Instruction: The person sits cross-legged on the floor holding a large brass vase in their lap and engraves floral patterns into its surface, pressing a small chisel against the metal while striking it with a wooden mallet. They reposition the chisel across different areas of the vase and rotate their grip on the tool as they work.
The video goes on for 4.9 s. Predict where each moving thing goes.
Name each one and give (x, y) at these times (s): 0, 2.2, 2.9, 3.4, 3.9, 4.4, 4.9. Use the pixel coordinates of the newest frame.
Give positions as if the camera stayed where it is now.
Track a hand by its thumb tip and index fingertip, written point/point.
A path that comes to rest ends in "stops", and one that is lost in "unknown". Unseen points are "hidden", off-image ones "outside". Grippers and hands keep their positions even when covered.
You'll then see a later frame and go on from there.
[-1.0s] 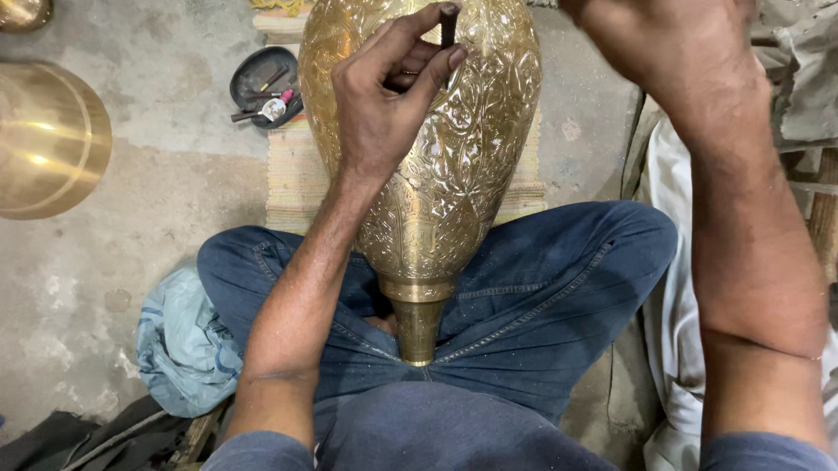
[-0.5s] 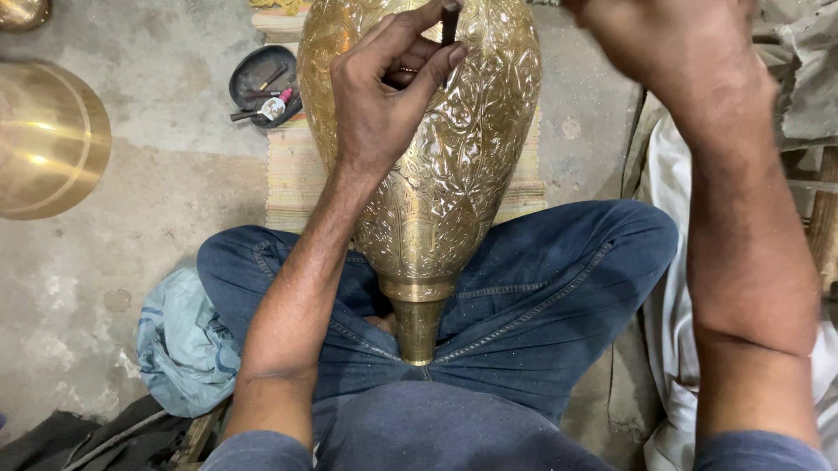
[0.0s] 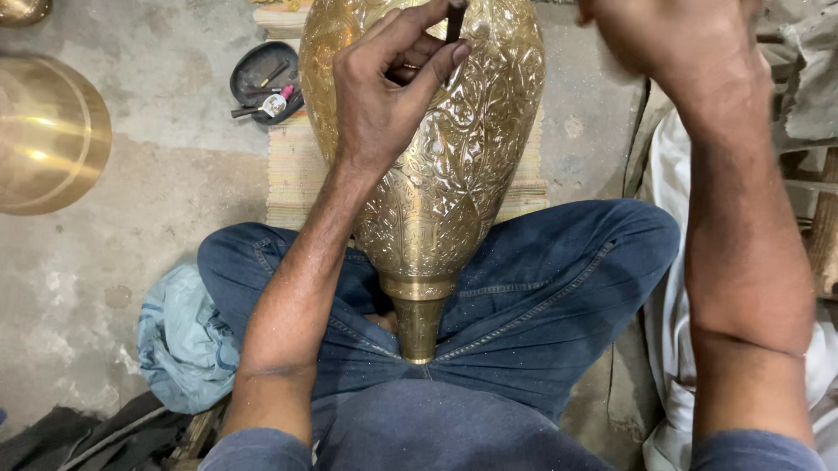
right hand: (599, 1)/(615, 2) (608, 9)/(618, 9) outside (607, 12)/(627, 4) outside (605, 14)/(622, 10) unknown

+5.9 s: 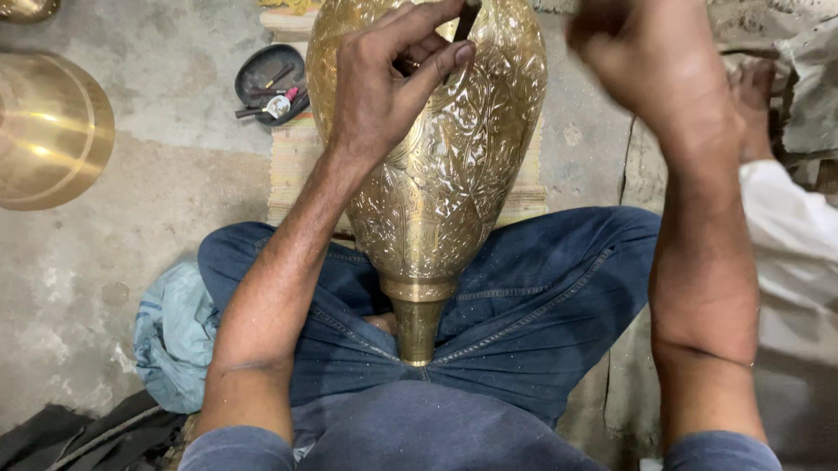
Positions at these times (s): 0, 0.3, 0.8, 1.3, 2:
wooden block mallet: (596, 16) (569, 15) (604, 19) (609, 27) (570, 41)
right hand: (597, 33)/(597, 24) (598, 40)/(599, 26) (593, 49)/(602, 25) (590, 65)/(607, 29) (600, 61)/(612, 26)

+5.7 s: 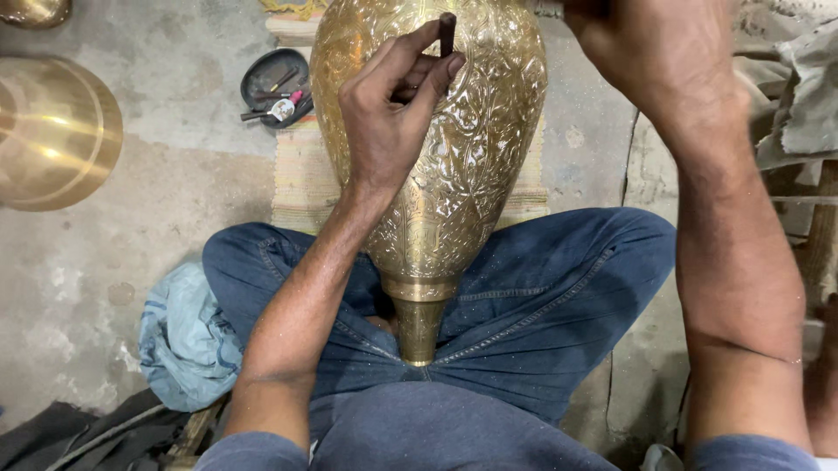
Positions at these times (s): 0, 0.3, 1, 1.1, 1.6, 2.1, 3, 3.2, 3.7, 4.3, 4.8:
small dark metal chisel: (446, 44) (448, 45) (453, 45) (453, 44) (454, 47) (455, 49) (458, 52) (453, 62) (455, 71) stops
wooden block mallet: hidden (601, 8) (610, 13) (597, 22) (594, 21) (595, 28) (612, 24) (604, 20) outside (540, 32) (542, 24)
left hand: (451, 65)/(440, 27) (453, 66)/(443, 32) (455, 67)/(447, 31) (455, 68)/(447, 31) (456, 70)/(449, 36) (458, 69)/(451, 33) (460, 77)/(454, 39) (457, 81)/(453, 42) (452, 87)/(453, 51) stops

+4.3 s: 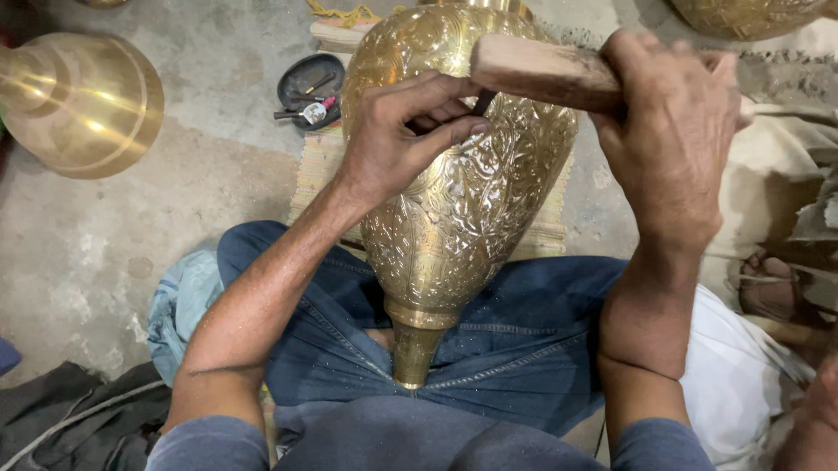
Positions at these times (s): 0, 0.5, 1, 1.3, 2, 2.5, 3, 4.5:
wooden block mallet: (576, 79) (578, 73) (604, 63) (629, 63) (627, 65) (582, 71) (569, 64) (575, 79)
right hand: (583, 81)/(614, 63) (588, 76)/(619, 39) (580, 74)/(615, 49) (580, 84)/(609, 57) (579, 89)/(612, 74) (581, 84)/(605, 69) (592, 80)/(615, 65) (583, 82)/(604, 53)

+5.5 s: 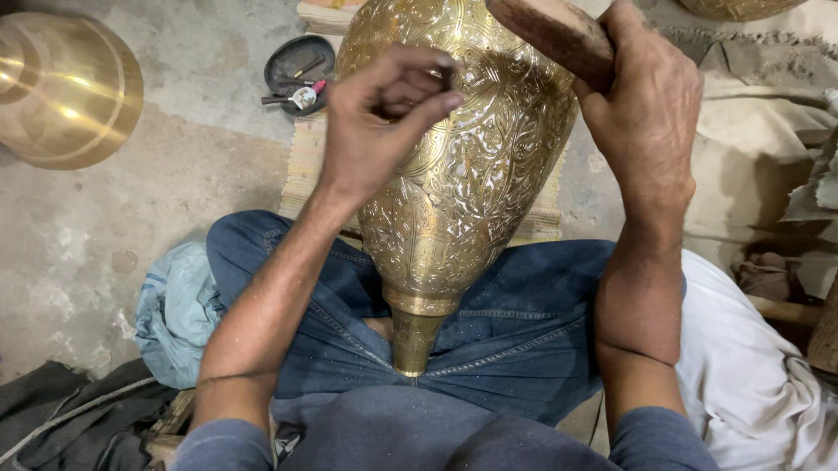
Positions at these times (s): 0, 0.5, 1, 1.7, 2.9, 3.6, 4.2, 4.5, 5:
small dark metal chisel: (449, 84) (476, 86) (475, 84) (477, 88) (479, 89) (479, 93) (465, 76) (468, 84) (469, 83)
wooden block mallet: (574, 39) (584, 36) (599, 46) (606, 49) (615, 43) (579, 65) (573, 47) (580, 43) (575, 63)
left hand: (450, 95)/(445, 64) (470, 108)/(475, 68) (472, 107)/(474, 72) (473, 108)/(478, 79) (474, 111)/(483, 71) (474, 111)/(487, 76) (460, 87)/(464, 49) (464, 95)/(473, 58) (465, 99)/(475, 58)
right hand: (587, 77)/(610, 42) (598, 45)/outside (578, 55)/(609, 36) (575, 52)/(599, 39) (574, 64)/(595, 51) (570, 67)/(586, 44) (587, 74)/(606, 33) (583, 75)/(611, 26) (596, 73)/(623, 52)

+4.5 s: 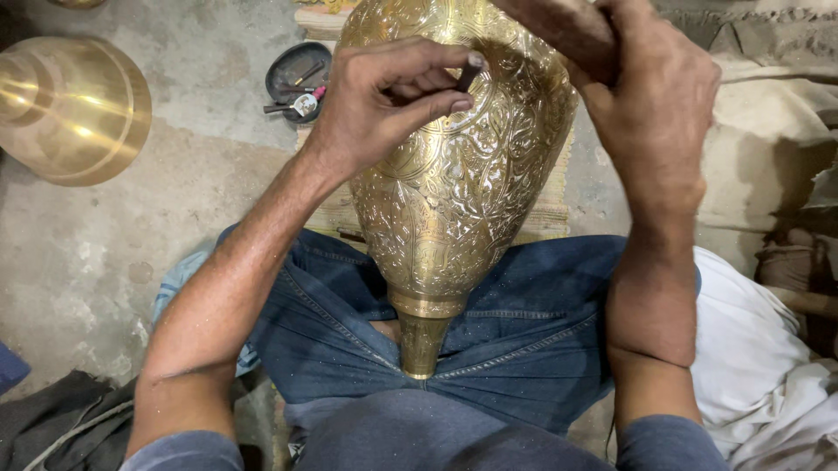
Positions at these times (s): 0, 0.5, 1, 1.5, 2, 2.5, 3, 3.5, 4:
wooden block mallet: (579, 33) (574, 54) (608, 31) (608, 33) (602, 31) (607, 33) (640, 29) (651, 31) (562, 52)
right hand: (584, 66)/(610, 13) (597, 63)/(623, 40) (582, 56)/(609, 42) (586, 57)/(605, 32) (579, 36)/(607, 33) (588, 56)/(620, 44) (620, 46)/(645, 24) (605, 53)/(618, 28) (597, 55)/(612, 41)

